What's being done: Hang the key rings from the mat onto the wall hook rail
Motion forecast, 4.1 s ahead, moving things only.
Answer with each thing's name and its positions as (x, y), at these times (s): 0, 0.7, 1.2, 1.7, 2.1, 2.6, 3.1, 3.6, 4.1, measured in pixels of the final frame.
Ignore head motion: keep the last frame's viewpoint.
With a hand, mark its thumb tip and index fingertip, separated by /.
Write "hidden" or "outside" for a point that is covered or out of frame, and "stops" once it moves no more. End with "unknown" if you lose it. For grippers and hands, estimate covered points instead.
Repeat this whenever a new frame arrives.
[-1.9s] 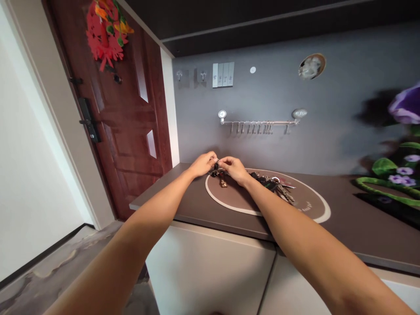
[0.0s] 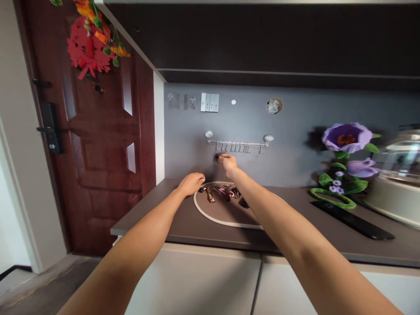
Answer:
small black-headed key ring: (201, 190) (201, 190) (202, 190) (202, 189) (206, 185) (207, 185) (207, 184) (211, 181) (216, 176)
left hand: (204, 179)/(205, 183) (201, 187)/(204, 188) (200, 188)/(204, 189) (202, 183)/(203, 187) (204, 178)/(204, 182) (207, 177)/(204, 184) (205, 177)/(201, 185) (207, 180)/(206, 185) (207, 181)/(208, 184)

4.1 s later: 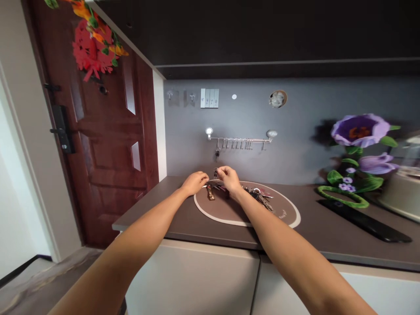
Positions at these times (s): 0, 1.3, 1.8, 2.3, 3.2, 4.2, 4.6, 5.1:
small black-headed key ring: (216, 173) (223, 153) stops
key ring with bronze strap fob: (210, 192) (210, 192) (210, 192) (210, 192) (209, 191) (207, 189) (208, 187) (209, 177)
left hand: (208, 179)/(209, 181) (208, 178)/(209, 182) (206, 178)/(208, 182) (205, 178)/(207, 181) (205, 186)/(203, 187) (204, 172)/(204, 175) stops
right hand: (218, 169)/(217, 172) (224, 146)/(221, 147) (226, 152)/(224, 151) (221, 166)/(219, 163) (216, 187)/(213, 188) (214, 179)/(213, 181) (206, 182)/(210, 176) (216, 175)/(213, 175)

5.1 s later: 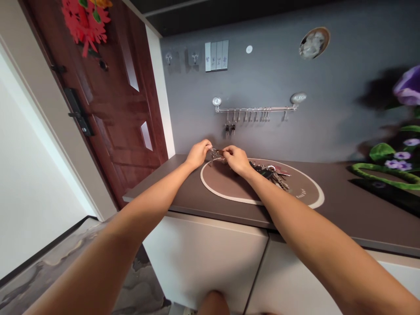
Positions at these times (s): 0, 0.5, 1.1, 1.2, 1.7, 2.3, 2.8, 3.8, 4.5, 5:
key ring with bronze strap fob: (217, 154) (217, 153) (217, 154) (217, 154) (215, 154) (221, 153) (228, 150) (240, 133) (238, 136) (240, 136)
left hand: (210, 146)/(212, 149) (208, 143)/(208, 145) (211, 143)/(211, 146) (212, 143)/(212, 146) (211, 142)/(211, 146) (210, 143)/(210, 145) (223, 152)/(222, 153) (222, 154)/(225, 158) (221, 154)/(224, 158) (219, 156)/(221, 159)
right hand: (225, 152)/(222, 153) (226, 154)/(225, 151) (224, 152)/(221, 148) (224, 153)/(221, 150) (224, 157)/(221, 155) (224, 147)/(224, 148) (230, 142)/(229, 144) (242, 121)/(243, 120) (241, 127)/(241, 127) (244, 135)/(244, 132)

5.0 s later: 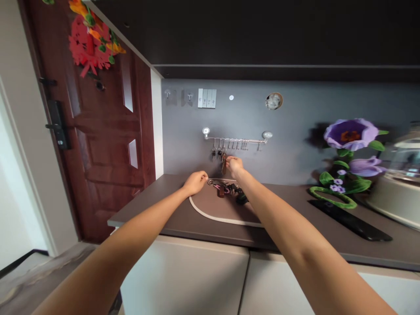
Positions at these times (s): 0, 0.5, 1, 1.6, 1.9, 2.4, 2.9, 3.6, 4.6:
key ring with pink loop strap: (216, 186) (216, 186) (216, 186) (214, 186) (215, 184) (211, 181) (212, 180) (217, 176) (230, 165)
left hand: (206, 178)/(207, 180) (213, 172)/(215, 171) (209, 179)/(209, 180) (210, 180)/(210, 182) (209, 175)/(210, 177) (208, 165)/(211, 167) (211, 164)/(213, 166) (214, 165)/(216, 167) (216, 171)/(218, 173)
right hand: (228, 160)/(227, 157) (225, 171)/(224, 168) (222, 179)/(217, 177) (221, 180)/(217, 179) (221, 180)/(217, 178) (221, 179)/(217, 178) (219, 171)/(216, 169) (220, 170)/(219, 171) (239, 157)/(238, 159)

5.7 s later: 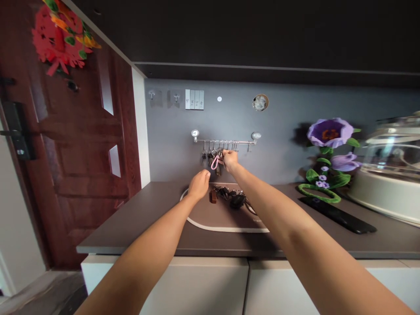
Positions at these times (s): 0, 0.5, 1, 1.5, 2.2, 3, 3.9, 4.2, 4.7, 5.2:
key ring with silver keys: hidden hidden hidden (222, 190) (222, 190) (220, 190) (220, 190) (220, 187) (221, 184) (219, 181)
left hand: (208, 174)/(210, 177) (208, 174)/(210, 178) (208, 174)/(210, 178) (207, 175)/(209, 178) (207, 176)/(208, 179) (206, 176)/(208, 179) (211, 176)/(213, 178) (216, 176)/(219, 178) stops
right hand: (223, 151)/(223, 152) (222, 153)/(222, 155) (222, 156)/(221, 157) (222, 162)/(222, 158) (216, 182)/(216, 181) (218, 186)/(218, 188) (220, 184)/(223, 186) (221, 179)/(224, 182) (221, 174)/(223, 177) (222, 172)/(223, 175)

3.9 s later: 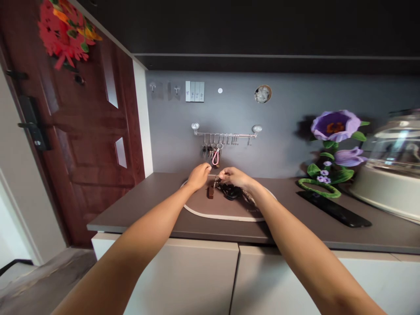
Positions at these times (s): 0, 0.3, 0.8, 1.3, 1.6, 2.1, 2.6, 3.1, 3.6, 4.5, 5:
key ring with silver keys: (217, 181) (217, 178) (218, 176) (217, 172) (225, 157) (224, 148) (225, 150) (225, 153) (222, 151) stops
right hand: (217, 176)/(220, 178) (218, 171)/(221, 174) (219, 166)/(221, 169) (220, 164)/(221, 167) (227, 150)/(225, 154) (228, 140)/(227, 143) (225, 143)/(225, 146) (228, 150)/(228, 148) (217, 168)/(216, 167) (217, 182)/(216, 182) (216, 179)/(217, 180)

